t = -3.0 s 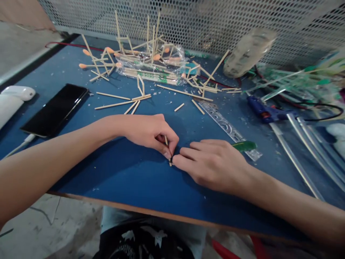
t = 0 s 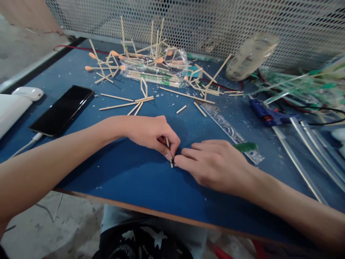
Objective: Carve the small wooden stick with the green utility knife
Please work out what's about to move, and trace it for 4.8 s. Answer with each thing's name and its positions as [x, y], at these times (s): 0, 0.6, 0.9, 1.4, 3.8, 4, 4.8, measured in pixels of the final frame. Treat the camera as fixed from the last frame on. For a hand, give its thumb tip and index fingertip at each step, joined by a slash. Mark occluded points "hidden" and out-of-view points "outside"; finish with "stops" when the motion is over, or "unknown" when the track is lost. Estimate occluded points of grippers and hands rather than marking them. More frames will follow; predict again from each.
small wooden stick: [169, 152] [169, 152] [169, 152] [169, 152] [164, 147] stops
green utility knife: [244, 147] [244, 147] [244, 147] hidden hidden hidden [196, 148]
small dark metal blade: [173, 163] [174, 163] [174, 163] [222, 147] hidden hidden hidden
left hand: [178, 169]/[165, 164] [172, 165]/[166, 165] [174, 166]/[165, 164] [173, 163]/[167, 163] [169, 157]/[160, 154] [169, 158]/[160, 153] [172, 160]/[159, 154]
right hand: [182, 156]/[172, 163] [185, 158]/[173, 163] [183, 158]/[172, 163] [205, 145]/[204, 152] unknown

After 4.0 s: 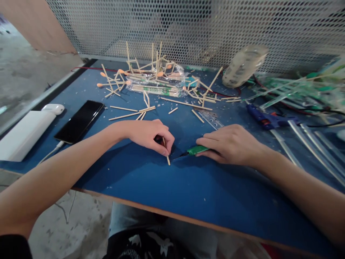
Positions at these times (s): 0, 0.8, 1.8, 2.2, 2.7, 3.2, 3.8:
green utility knife: hidden [197, 151] [197, 151] [197, 151] [193, 157] stops

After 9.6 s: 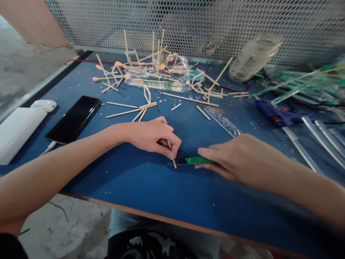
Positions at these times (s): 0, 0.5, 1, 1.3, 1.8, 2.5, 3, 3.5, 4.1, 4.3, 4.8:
green utility knife: [198, 160] [195, 165] [199, 161] [195, 163] [196, 164] [206, 154] stops
left hand: [176, 160]/[167, 162] [176, 161]/[168, 162] [175, 161]/[168, 162] [175, 161]/[168, 162] [176, 161]/[168, 161] [176, 161]/[168, 161] [176, 162]/[168, 162] [177, 164]/[168, 161] [169, 173]/[168, 161] [171, 174]/[167, 162] [171, 170]/[168, 161]
right hand: [196, 162]/[205, 162] [194, 163]/[205, 164] [198, 164]/[207, 163] [195, 162]/[206, 163] [191, 164]/[206, 166] [204, 156]/[212, 153] [204, 154]/[210, 152] [205, 155]/[210, 153] [204, 156]/[208, 152] stops

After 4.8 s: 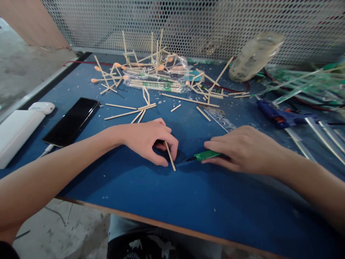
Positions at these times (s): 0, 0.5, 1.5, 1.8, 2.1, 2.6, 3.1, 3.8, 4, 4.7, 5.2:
left hand: [170, 173]/[167, 164] [173, 176]/[168, 164] [168, 173]/[168, 165] [165, 170]/[168, 165] [167, 172]/[168, 164] [168, 171]/[168, 164] [165, 168]/[168, 164] [164, 168]/[168, 164] stops

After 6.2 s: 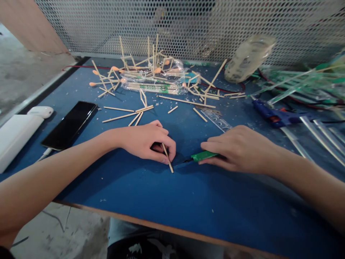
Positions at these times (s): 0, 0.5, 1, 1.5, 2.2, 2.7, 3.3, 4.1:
right hand: [202, 159]/[206, 154] [200, 162]/[210, 158] [202, 160]/[212, 159] [201, 161]/[212, 160] [202, 162]/[211, 159] stops

